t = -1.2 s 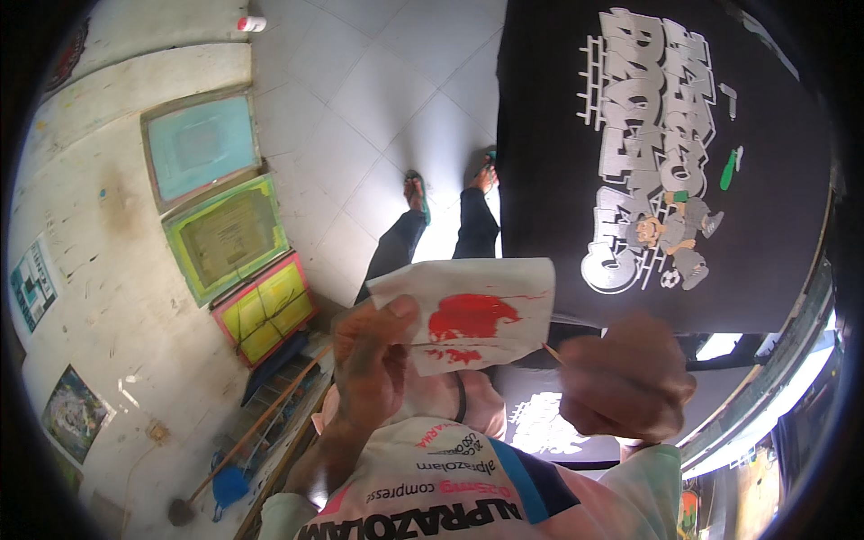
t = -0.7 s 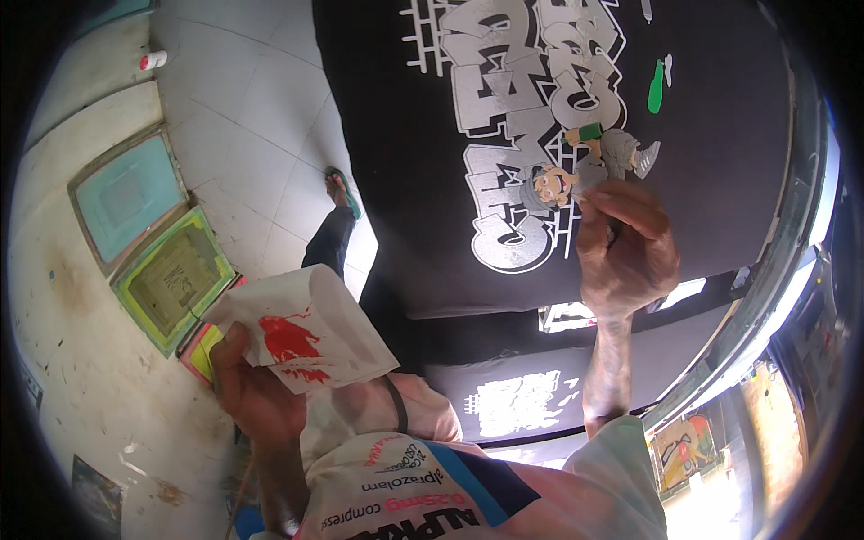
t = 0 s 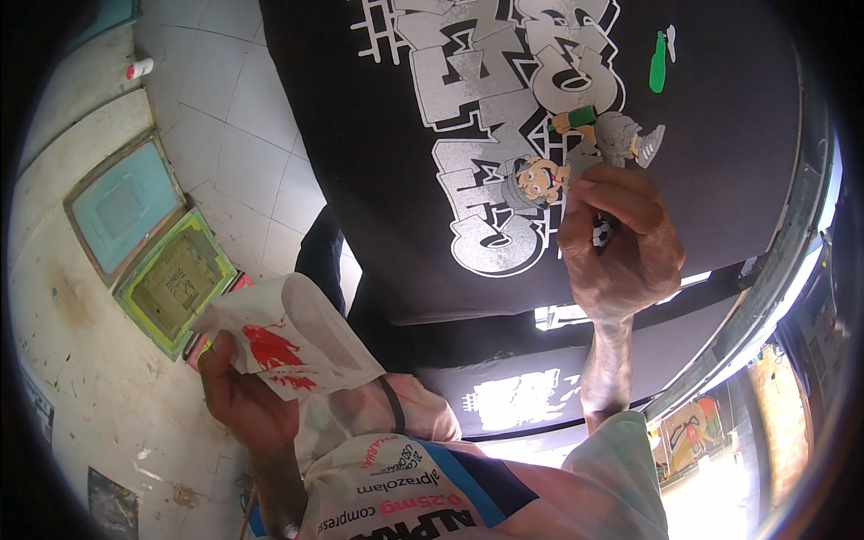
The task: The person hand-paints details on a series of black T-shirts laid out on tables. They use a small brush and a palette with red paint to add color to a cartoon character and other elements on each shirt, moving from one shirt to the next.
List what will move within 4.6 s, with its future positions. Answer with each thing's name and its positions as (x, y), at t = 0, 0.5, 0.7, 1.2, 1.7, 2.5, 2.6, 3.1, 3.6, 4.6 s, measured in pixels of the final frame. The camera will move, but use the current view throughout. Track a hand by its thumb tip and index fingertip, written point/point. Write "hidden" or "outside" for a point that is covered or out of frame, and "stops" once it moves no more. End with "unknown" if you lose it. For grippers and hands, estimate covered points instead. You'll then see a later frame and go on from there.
white paper palette with red paint: (286, 340) (287, 340) (288, 338) (288, 338) (289, 338) (298, 334) (299, 335) (299, 336) (302, 330) (348, 335)
small thin wooden paintbrush: (564, 186) (564, 187) (563, 186) (564, 186) (563, 184) (565, 187) (563, 190) (565, 187) (563, 186) (402, 342)
left hand: (206, 342)/(226, 301) (207, 343)/(228, 297) (206, 343)/(228, 296) (208, 340)/(230, 291) (209, 340)/(232, 292) (207, 339)/(229, 293) (209, 340)/(231, 294) (216, 341)/(233, 292) (215, 332)/(234, 288) (266, 347)/(293, 318)
right hand: (573, 199)/(586, 182) (573, 198)/(584, 185) (571, 200)/(582, 187) (570, 202)/(583, 185) (565, 202)/(585, 186) (575, 204)/(583, 190) (576, 204)/(583, 191) (576, 202)/(584, 189) (570, 206)/(581, 200) (439, 377)/(399, 398)

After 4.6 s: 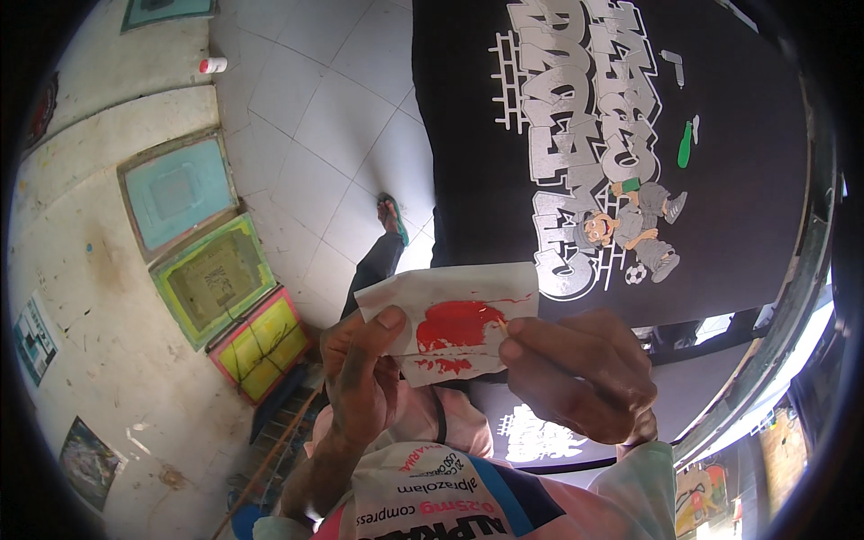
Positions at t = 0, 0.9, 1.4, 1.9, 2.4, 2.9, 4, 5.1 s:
white paper palette with red paint: (454, 324) (413, 320) (403, 320) (396, 319) (400, 317) (401, 316) (398, 316) (405, 311)
small thin wooden paintbrush: (504, 327) (585, 265) (615, 240) stops
left hand: (381, 324)/(406, 306) (338, 320)/(355, 297) (332, 309)/(346, 291) (318, 307)/(324, 277) (326, 306)/(337, 284) (329, 306)/(344, 290) (325, 310)/(339, 293) (330, 303)/(351, 270)
right hand: (519, 364)/(507, 360) (632, 324)/(652, 329) (615, 254)/(629, 247) (612, 255)/(624, 246) (618, 247)/(628, 242) stops

